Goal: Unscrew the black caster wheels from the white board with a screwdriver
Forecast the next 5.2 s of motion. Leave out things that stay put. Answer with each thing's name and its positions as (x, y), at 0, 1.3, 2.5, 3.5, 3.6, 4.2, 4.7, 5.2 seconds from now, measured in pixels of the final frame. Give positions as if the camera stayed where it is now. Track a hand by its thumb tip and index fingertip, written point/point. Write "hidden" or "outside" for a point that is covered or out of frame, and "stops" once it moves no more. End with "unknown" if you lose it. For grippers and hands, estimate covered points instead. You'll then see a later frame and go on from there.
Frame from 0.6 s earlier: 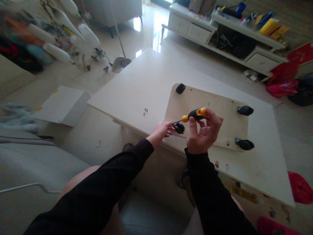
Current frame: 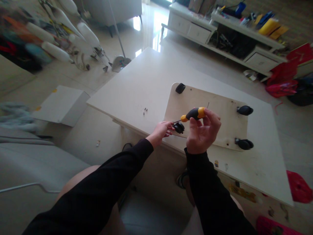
yellow and black screwdriver: (191, 116) (190, 117) (190, 116) (189, 116) (189, 116) (198, 116) (202, 116) (211, 115)
small metal screw: hidden hidden hidden hidden hidden (172, 121) (170, 121) (158, 120)
left hand: (172, 126)/(175, 124) (172, 126)/(175, 124) (173, 127)/(174, 125) (172, 129)/(175, 125) (172, 129)/(175, 125) (170, 126)/(173, 121) (168, 123)/(171, 123) (159, 119)/(158, 121)
right hand: (190, 121)/(204, 111) (186, 121)/(203, 110) (190, 122)/(206, 109) (188, 123)/(204, 112) (188, 123)/(204, 112) (196, 121)/(220, 113) (203, 118)/(228, 111) (214, 115)/(236, 112)

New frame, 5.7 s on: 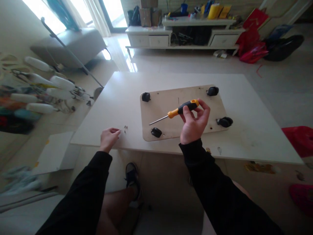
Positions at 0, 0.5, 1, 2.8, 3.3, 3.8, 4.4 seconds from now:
yellow and black screwdriver: (179, 110) (186, 110) (189, 108) (238, 118) (236, 129) (234, 132) (215, 149)
white board: (182, 112) (182, 112) (182, 112) hidden (177, 112) (176, 109) (172, 109)
black caster wheel: (156, 133) (156, 133) (153, 127) (103, 127) stops
black caster wheel: (225, 122) (225, 122) (225, 122) (225, 122) (224, 122) (221, 125) (201, 136)
left hand: (121, 132)/(120, 132) (152, 138)/(157, 125) (153, 132)/(153, 126) unknown
right hand: (183, 108)/(197, 101) (191, 106)/(205, 99) (194, 106)/(209, 99) (237, 111)/(240, 104) (236, 120)/(238, 118) (234, 117)/(230, 121) (213, 139)/(214, 137)

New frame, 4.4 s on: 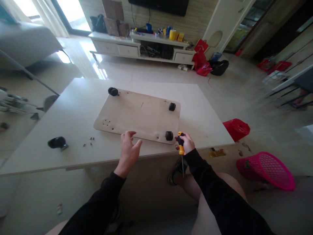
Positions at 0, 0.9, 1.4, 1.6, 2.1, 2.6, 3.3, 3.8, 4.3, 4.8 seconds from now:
yellow and black screwdriver: (181, 144) (186, 121) (187, 124) (187, 124) (183, 125) (186, 128) (184, 129) stops
left hand: (139, 139)/(135, 134) (165, 140)/(164, 131) (163, 138)/(165, 130) (163, 137)/(164, 131) (163, 138)/(164, 132) (162, 137)/(162, 129) (165, 136)/(165, 135) (165, 139)/(165, 141) (166, 140)/(168, 140) (167, 140)/(168, 140)
right hand: (178, 136)/(179, 134) (185, 116)/(189, 112) (185, 125)/(192, 116) (183, 125)/(190, 117) (179, 126)/(185, 119) (183, 130)/(193, 123) (180, 130)/(186, 124) (181, 127)/(183, 122) stops

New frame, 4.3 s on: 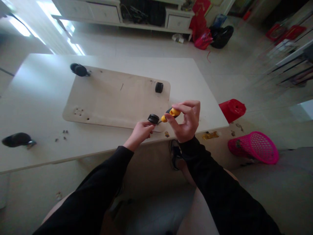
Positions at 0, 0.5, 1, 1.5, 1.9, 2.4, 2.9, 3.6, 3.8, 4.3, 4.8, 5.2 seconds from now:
right hand: (168, 114)/(171, 107) (165, 113)/(168, 105) (171, 112)/(169, 100) (174, 112)/(172, 97) (173, 113)/(172, 99) (167, 113)/(168, 101) (165, 115)/(169, 102) (164, 113)/(167, 101) (170, 115)/(169, 100) (168, 115)/(168, 98) stops

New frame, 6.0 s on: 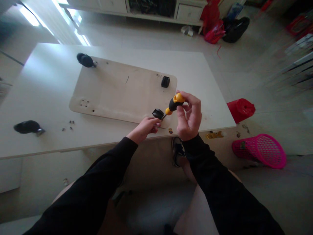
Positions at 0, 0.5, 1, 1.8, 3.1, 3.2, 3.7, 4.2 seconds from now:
yellow and black screwdriver: (173, 105) (174, 105) (174, 108) (173, 105) (176, 104) (178, 105) (183, 102) (177, 104)
right hand: (179, 108)/(181, 93) (172, 110)/(180, 94) (168, 111)/(175, 94) (176, 110)/(183, 92) (175, 112)/(183, 93) (177, 110)/(185, 91) (182, 105)/(195, 88) (175, 108)/(187, 92)

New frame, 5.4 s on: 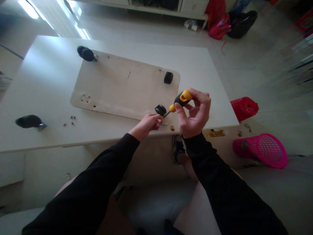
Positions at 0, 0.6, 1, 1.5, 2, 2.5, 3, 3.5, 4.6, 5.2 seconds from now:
right hand: (176, 106)/(188, 91) (178, 108)/(184, 91) (176, 107)/(186, 90) (178, 107)/(187, 88) (175, 107)/(186, 88) (177, 107)/(187, 85) (175, 105)/(188, 88) (177, 105)/(188, 87) (180, 104)/(192, 85) (186, 103)/(201, 82)

